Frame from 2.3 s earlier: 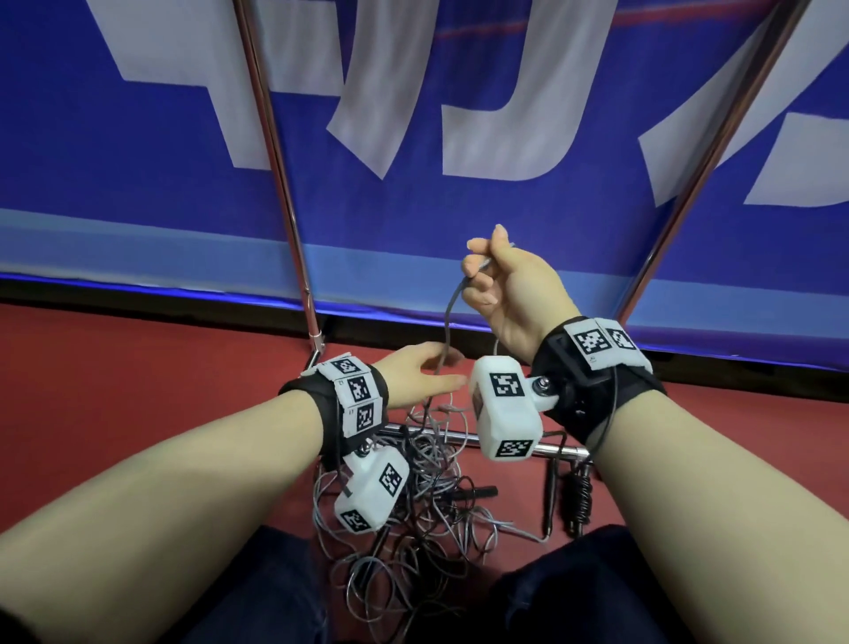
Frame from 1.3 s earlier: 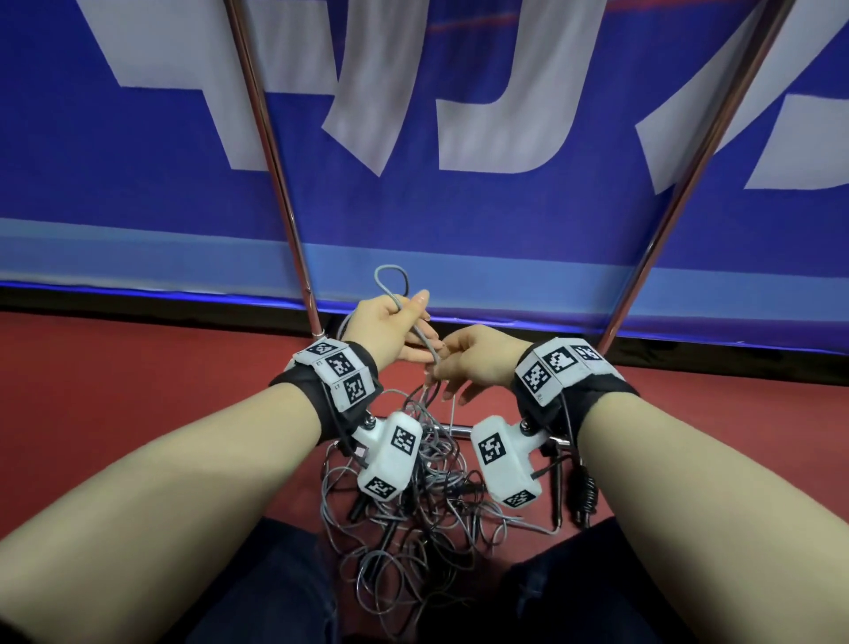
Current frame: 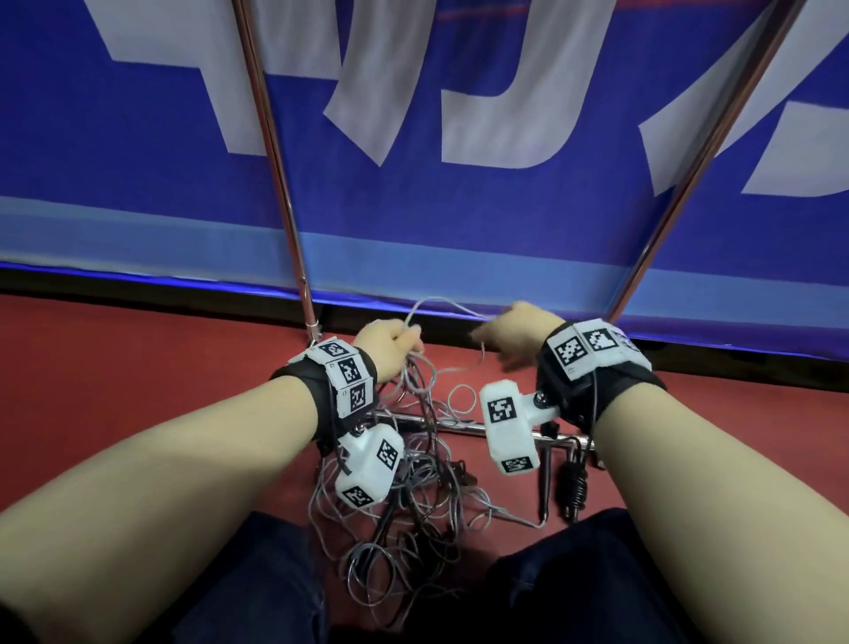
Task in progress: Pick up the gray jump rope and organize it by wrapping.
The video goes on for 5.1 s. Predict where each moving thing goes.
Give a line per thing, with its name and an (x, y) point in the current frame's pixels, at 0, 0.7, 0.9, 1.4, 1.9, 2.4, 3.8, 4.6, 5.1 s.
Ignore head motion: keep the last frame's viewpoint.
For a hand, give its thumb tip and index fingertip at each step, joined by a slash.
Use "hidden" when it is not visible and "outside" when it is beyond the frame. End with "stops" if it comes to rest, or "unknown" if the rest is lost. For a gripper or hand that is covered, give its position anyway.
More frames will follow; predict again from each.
gray jump rope with black handles: (418, 359) (448, 352) (456, 350) (462, 346) (449, 344) (450, 342) (457, 356) (453, 363) (453, 356)
left hand: (418, 324)/(422, 349) (450, 334)/(448, 306) (458, 357)/(454, 337) (451, 351)/(440, 386) (448, 327)/(437, 346) (433, 338)/(425, 366) (434, 366)/(440, 353) (417, 373)/(440, 379) (456, 376)/(447, 358)
right hand: (475, 338)/(483, 343) (457, 304)/(458, 307) (477, 293)/(479, 293) (495, 288)/(495, 289) (486, 284)/(480, 285) (499, 301)/(503, 303) (511, 305)/(508, 308) (512, 276)/(513, 280) (491, 263)/(492, 271)

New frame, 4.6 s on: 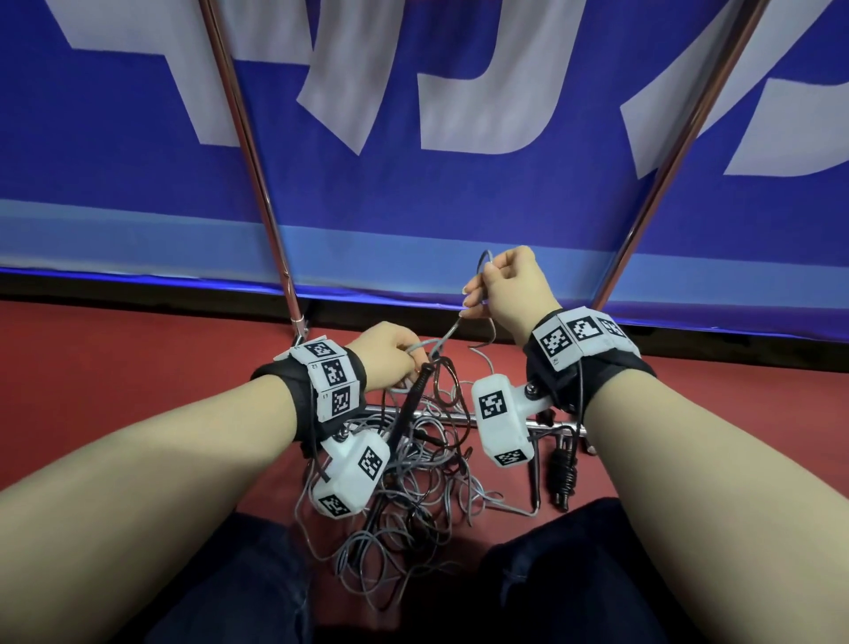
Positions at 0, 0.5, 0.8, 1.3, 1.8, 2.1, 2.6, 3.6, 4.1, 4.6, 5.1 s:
gray jump rope with black handles: (435, 353) (434, 346) (435, 347) (441, 356) (464, 347) (469, 395) (444, 311) (442, 314) (447, 309) (440, 210) (443, 276)
left hand: (399, 365)/(423, 370) (439, 367)/(430, 349) (412, 340)/(427, 328) (437, 371)/(450, 366) (446, 354)/(421, 350) (387, 343)/(392, 333) (477, 391)/(474, 377) (426, 286)/(436, 288) (425, 349)/(425, 277) (448, 352)/(443, 360) (424, 221)/(423, 262)
right hand: (492, 264)/(493, 267) (470, 250)/(470, 258) (482, 263)/(483, 265) (480, 249)/(479, 253) (502, 266)/(505, 275) (538, 274)/(546, 281) (496, 238)/(496, 232) (426, 366)/(445, 340) (469, 251)/(460, 284) (494, 124)/(478, 147) (470, 296)/(478, 295)

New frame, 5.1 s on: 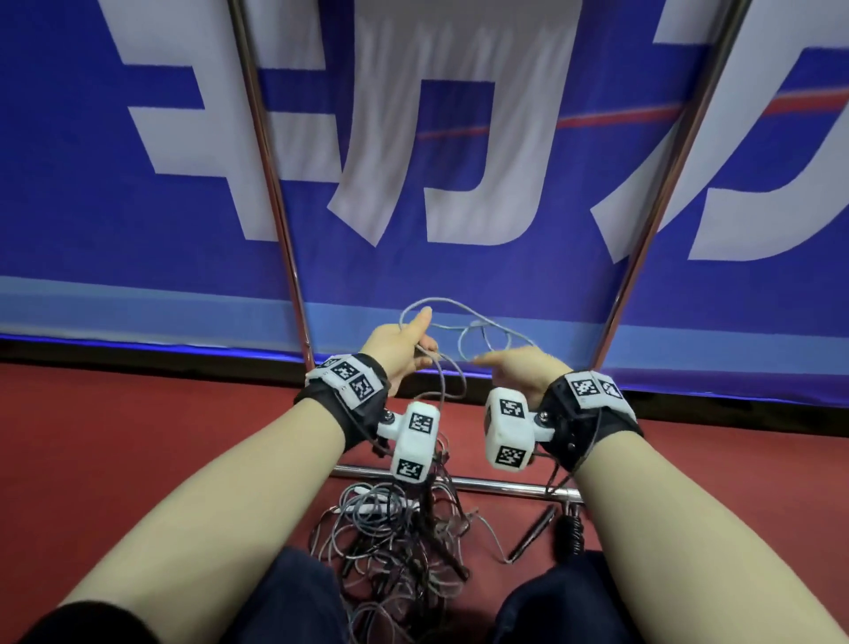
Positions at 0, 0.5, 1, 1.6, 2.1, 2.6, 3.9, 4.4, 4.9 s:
gray jump rope with black handles: (444, 352) (435, 351) (439, 331) (435, 378) (469, 338) (492, 323) (485, 343) (509, 344) (454, 366)
left hand: (428, 307)/(427, 341) (417, 276)/(412, 308) (453, 371)/(451, 340) (419, 326)/(429, 342) (396, 316)/(413, 334) (441, 386)/(460, 377) (413, 314)/(427, 350) (456, 406)/(460, 398) (411, 318)/(420, 325)
right hand: (468, 368)/(475, 367) (418, 374)/(434, 370) (468, 253)/(459, 266) (465, 375)/(454, 364) (453, 385)/(443, 373) (459, 320)/(451, 334) (454, 341)/(453, 351) (499, 296)/(493, 304) (449, 410)/(432, 402)

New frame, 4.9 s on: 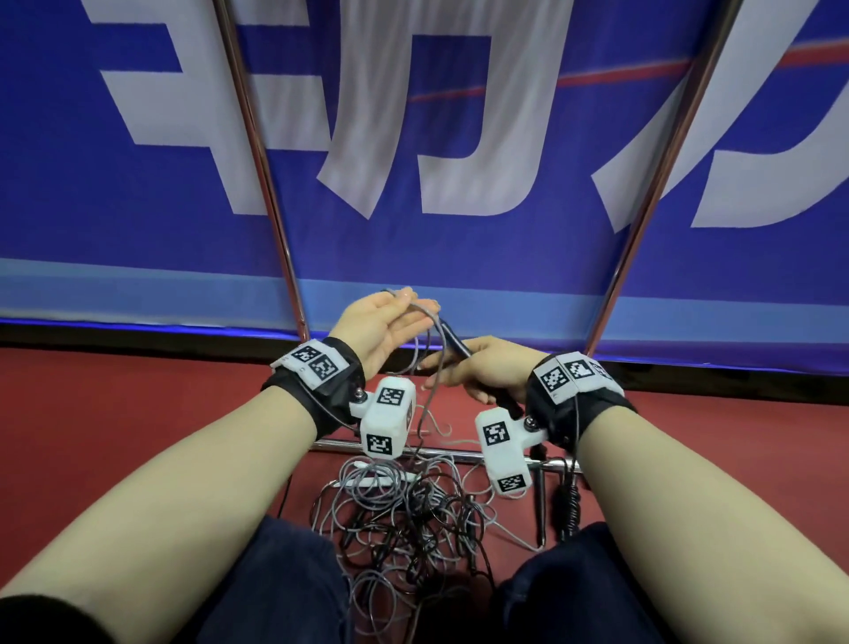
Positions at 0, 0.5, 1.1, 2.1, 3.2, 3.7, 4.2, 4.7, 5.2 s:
gray jump rope with black handles: (451, 339) (492, 336) (460, 369) (466, 315) (451, 328) (436, 360) (429, 344) (429, 334) (431, 335)
left hand: (406, 290)/(415, 297) (446, 382)/(459, 368) (428, 321)/(438, 341) (469, 364)/(470, 351) (435, 353)/(423, 349) (420, 360)/(429, 349) (410, 343)/(424, 328) (413, 285)/(403, 325) (404, 292)/(401, 320)
right hand: (446, 383)/(429, 375) (461, 292)/(456, 306) (443, 366)/(440, 379) (450, 275)/(446, 302) (431, 304)/(438, 344) (436, 362)/(438, 344) (424, 344)/(439, 351) (437, 343)/(448, 341) (435, 344)/(445, 340)

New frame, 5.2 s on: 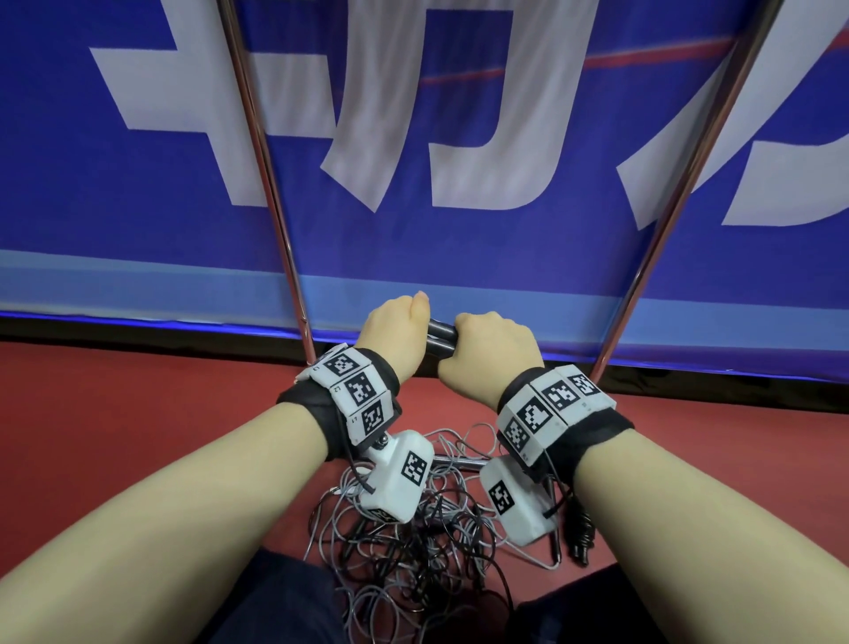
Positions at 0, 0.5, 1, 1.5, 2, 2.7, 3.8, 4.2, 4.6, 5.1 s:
gray jump rope with black handles: (443, 339) (442, 329) (475, 263) (470, 294) (453, 361) (444, 359) (452, 364) (447, 361) (479, 371) (471, 383)
left hand: (414, 291)/(410, 322) (416, 284)/(429, 319) (501, 418)/(508, 407) (460, 377)/(437, 403) (432, 331)/(440, 381) (437, 306)/(434, 354) (428, 310)/(419, 360) (425, 312)/(413, 358) (470, 375)/(442, 402) (464, 392)/(436, 391)
right hand: (447, 349)/(459, 345) (450, 344)/(459, 344) (440, 295)/(475, 288) (474, 320)/(485, 325) (459, 367)/(472, 363) (408, 379)/(472, 368) (438, 383)/(456, 378) (453, 372)/(466, 370) (495, 383)/(503, 380) (495, 394)/(500, 393)

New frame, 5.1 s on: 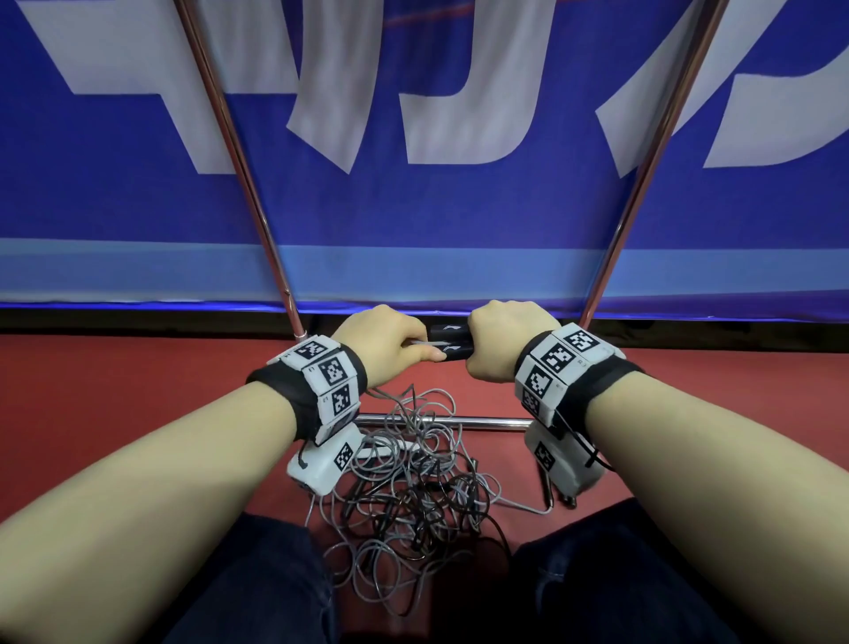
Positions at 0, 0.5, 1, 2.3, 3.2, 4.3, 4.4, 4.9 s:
gray jump rope with black handles: (454, 340) (471, 313) (458, 298) (458, 346) (462, 331) (469, 283) (472, 286) (468, 271)
left hand: (447, 349)/(420, 350) (455, 322)/(443, 337) (450, 332)/(442, 367) (440, 344)/(421, 364) (430, 313)/(417, 318) (365, 296)/(372, 290) (377, 306)/(370, 294) (415, 284)/(448, 290)
right hand: (478, 349)/(483, 347) (480, 329)/(491, 325) (456, 322)/(470, 324) (473, 358)/(483, 357) (429, 314)/(459, 334) (425, 221)/(478, 273) (427, 226)/(482, 273) (433, 270)/(478, 306)

